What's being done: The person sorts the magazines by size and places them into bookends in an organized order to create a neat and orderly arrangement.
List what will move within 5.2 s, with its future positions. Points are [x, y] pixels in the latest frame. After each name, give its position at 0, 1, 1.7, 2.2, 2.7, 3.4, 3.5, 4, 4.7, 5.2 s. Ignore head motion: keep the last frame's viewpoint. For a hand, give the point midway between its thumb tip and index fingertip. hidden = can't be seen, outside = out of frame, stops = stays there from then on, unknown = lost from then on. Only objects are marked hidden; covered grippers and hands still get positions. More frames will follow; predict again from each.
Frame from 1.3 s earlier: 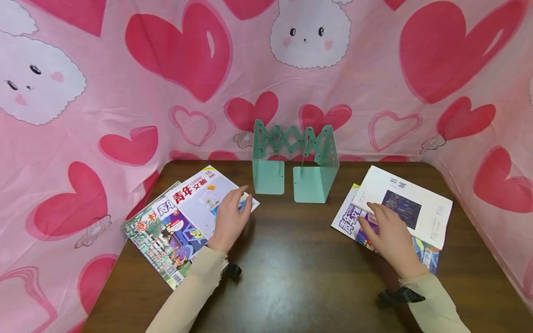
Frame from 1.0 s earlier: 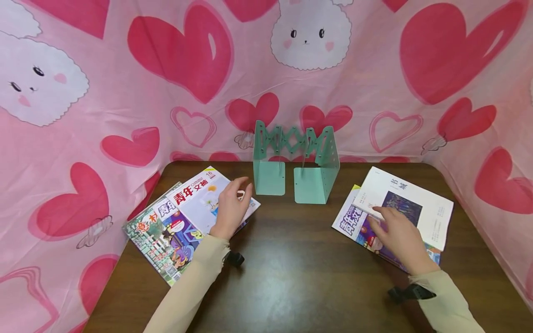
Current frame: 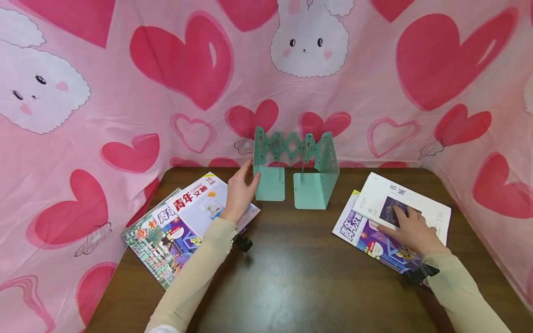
white magazine with dark square picture: [403, 213] [402, 213] [403, 213] [405, 213] [406, 213] [417, 193] [416, 190] [425, 195] [400, 197] [384, 199]
right hand: [391, 220] [394, 224] [388, 220] [389, 213] [394, 214] [419, 204] [425, 205] [431, 207] [405, 209] [389, 214]

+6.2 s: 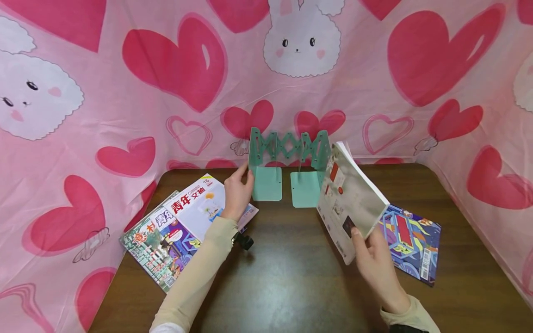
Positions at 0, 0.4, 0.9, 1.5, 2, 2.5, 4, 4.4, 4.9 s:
white magazine with dark square picture: [350, 202] [340, 196] [334, 181] [327, 168] [320, 165] [313, 163] stops
right hand: [354, 220] [345, 214] [339, 196] [329, 179] [321, 174] [314, 172] stops

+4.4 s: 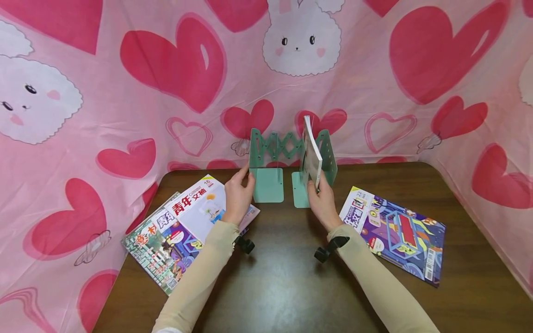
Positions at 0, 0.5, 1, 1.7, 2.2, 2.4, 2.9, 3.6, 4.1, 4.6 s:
purple magazine with yellow back cover: [391, 234] [391, 234] [391, 234] [391, 234] [391, 234] [391, 234] [389, 233] [400, 219] [405, 216] [410, 214]
right hand: [311, 173] [312, 171] [320, 182] [333, 208] [354, 229] [361, 234] [369, 238] [379, 232] [389, 230] [396, 223]

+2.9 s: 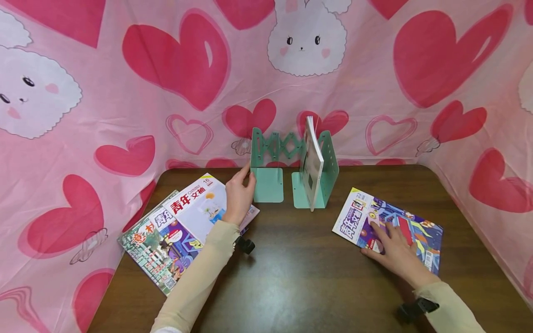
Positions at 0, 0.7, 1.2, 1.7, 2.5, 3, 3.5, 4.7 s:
purple magazine with yellow back cover: [389, 235] [400, 221] [405, 218] [410, 216] [413, 197] [420, 189] [412, 187] [391, 194]
right hand: [368, 239] [378, 233] [388, 231] [396, 225] [423, 211] [432, 205] [425, 203] [403, 220]

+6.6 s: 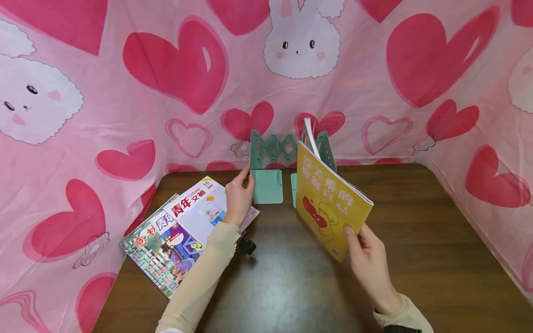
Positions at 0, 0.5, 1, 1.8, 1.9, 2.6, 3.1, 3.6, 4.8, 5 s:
purple magazine with yellow back cover: [329, 201] [311, 192] [301, 186] [297, 169] [296, 165] [286, 159] stops
right hand: [344, 223] [324, 209] [312, 202] [303, 185] [301, 182] [289, 169] [287, 172] [286, 172] [286, 179] [287, 178]

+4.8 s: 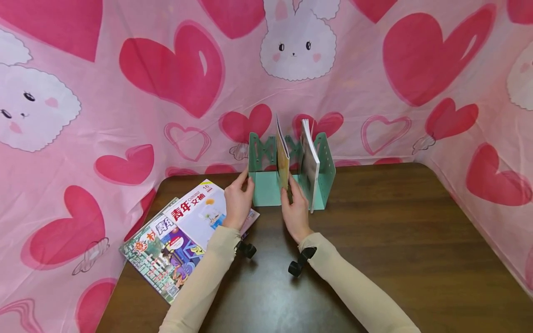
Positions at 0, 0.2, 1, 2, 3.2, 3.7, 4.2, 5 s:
left hand: [249, 170] [249, 170] [249, 170] [249, 171] [249, 186] [254, 203] [266, 223] [268, 225]
right hand: [285, 180] [286, 180] [283, 181] [288, 189] [318, 209] [328, 213] [331, 216] [341, 175]

